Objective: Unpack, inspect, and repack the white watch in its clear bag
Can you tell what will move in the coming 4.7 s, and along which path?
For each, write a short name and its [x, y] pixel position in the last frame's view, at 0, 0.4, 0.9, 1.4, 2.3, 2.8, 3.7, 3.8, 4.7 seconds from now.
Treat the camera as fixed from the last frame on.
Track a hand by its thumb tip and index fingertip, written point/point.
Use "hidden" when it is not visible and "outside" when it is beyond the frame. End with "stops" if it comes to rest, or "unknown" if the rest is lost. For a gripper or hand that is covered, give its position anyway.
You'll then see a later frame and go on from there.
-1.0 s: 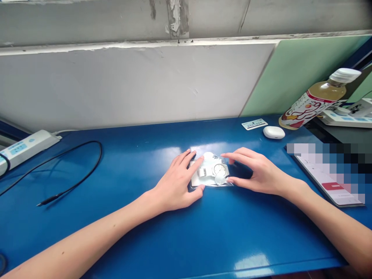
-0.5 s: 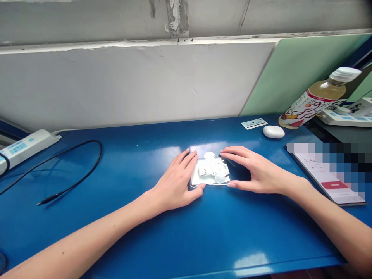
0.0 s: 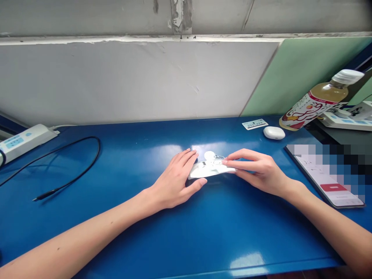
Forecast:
left hand: [205, 180]/[200, 156] [203, 182]/[200, 147] [205, 183]/[198, 157] [204, 181]/[203, 163] [206, 185]/[201, 160] [196, 186]/[192, 156] [204, 188]/[201, 164] stops
right hand: [234, 169]/[223, 167] [228, 165]/[223, 159] [226, 183]/[218, 155] [224, 182]/[217, 155] [225, 183]/[217, 154] [229, 190]/[220, 152] [227, 171]/[210, 162] [228, 171]/[210, 164] [230, 169]/[217, 166]

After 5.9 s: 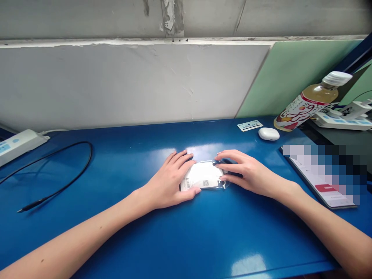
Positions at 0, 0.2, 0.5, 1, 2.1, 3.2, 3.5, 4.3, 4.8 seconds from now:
white wristwatch: hidden [222, 168] [224, 168] [230, 170] [240, 136] [207, 142] [192, 146] [193, 143] [196, 148]
left hand: [199, 192]/[198, 165] [199, 190]/[197, 163] [199, 189]/[198, 163] [197, 189]/[197, 163] [196, 191]/[194, 160] [207, 176]/[221, 198] [208, 167]/[224, 185] [202, 162]/[210, 173] [200, 164]/[214, 174]
right hand: [223, 177]/[214, 171] [230, 171]/[220, 165] [230, 175]/[223, 164] [229, 178]/[223, 170] [249, 146]/[241, 139] [198, 125]/[194, 136] [191, 124]/[170, 134] [198, 124]/[177, 129] [194, 120]/[187, 135]

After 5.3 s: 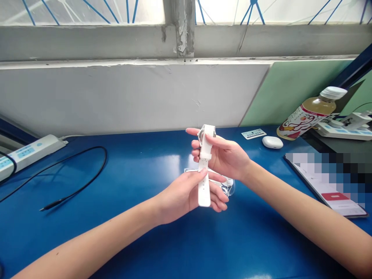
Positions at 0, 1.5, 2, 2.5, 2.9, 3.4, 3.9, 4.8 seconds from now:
white wristwatch: [206, 145] [210, 162] [207, 157] [208, 161] [204, 152] [217, 172] [230, 170] [231, 167]
left hand: [213, 167]/[228, 183] [220, 181]/[229, 197] [213, 171]/[223, 185] [218, 175]/[227, 186] [211, 168]/[216, 176] [207, 185]/[215, 189] [211, 191]/[213, 167] [207, 190]/[207, 169]
right hand: [205, 134]/[190, 130] [208, 125]/[186, 142] [213, 120]/[187, 137] [203, 147]/[185, 137] [216, 143]/[196, 134] [235, 175]/[219, 160] [234, 168]/[233, 163] [234, 163]/[229, 160]

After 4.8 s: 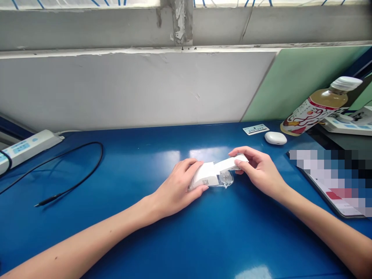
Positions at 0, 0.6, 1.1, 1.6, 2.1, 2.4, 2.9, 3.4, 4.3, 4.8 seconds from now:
white wristwatch: [230, 164] [226, 170] [224, 169] [218, 170] hidden hidden hidden hidden hidden hidden
right hand: [234, 160]/[229, 157] [226, 172]/[220, 161] [233, 166]/[227, 164] [232, 178]/[217, 167] [228, 185]/[214, 172] [234, 170]/[226, 162] [232, 169]/[227, 160] [224, 184]/[216, 170] [221, 182]/[211, 170] [217, 183]/[205, 172]

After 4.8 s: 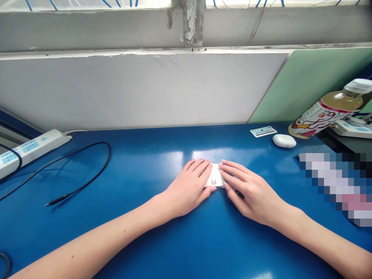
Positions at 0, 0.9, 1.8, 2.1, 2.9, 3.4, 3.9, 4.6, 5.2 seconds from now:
clear plastic bag with white card: [214, 175] [228, 174] [224, 194] [219, 184] [220, 180] [224, 175] [224, 175] [221, 179] [218, 177]
white wristwatch: hidden hidden [222, 187] [218, 177] [220, 174] [223, 169] [223, 169] [220, 173] [220, 171]
left hand: [215, 188]/[215, 168] [215, 191]/[222, 174] [217, 211]/[220, 172] [215, 192]/[212, 169] [198, 165]/[202, 163] [201, 171]/[204, 168] [201, 172]/[206, 170] [215, 198]/[214, 159] [203, 186]/[214, 165]
right hand: [227, 186]/[214, 174] [249, 168]/[242, 166] [232, 179]/[224, 166] [228, 209]/[220, 164] [228, 207]/[220, 163] [232, 198]/[225, 157] [232, 200]/[225, 157] [232, 194]/[224, 158] [233, 182]/[228, 164]

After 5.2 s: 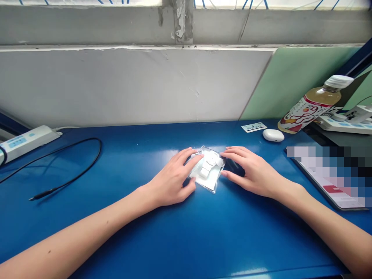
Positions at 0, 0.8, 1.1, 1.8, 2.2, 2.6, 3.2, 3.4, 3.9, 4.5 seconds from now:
clear plastic bag with white card: [208, 169] [208, 169] [208, 169] [208, 169] [209, 168] [210, 162] [209, 172] stops
left hand: [193, 178]/[203, 158] [202, 183]/[198, 158] [203, 186]/[198, 159] [203, 187]/[197, 157] [202, 183]/[199, 157] [197, 175]/[196, 147] [199, 186]/[199, 159] stops
right hand: [223, 173]/[219, 157] [226, 178]/[219, 156] [227, 180]/[218, 157] [227, 178]/[218, 154] [229, 181]/[217, 155] [229, 160]/[223, 157] [227, 174]/[218, 157] [227, 183]/[216, 158] [227, 184]/[216, 160] [226, 178]/[214, 161]

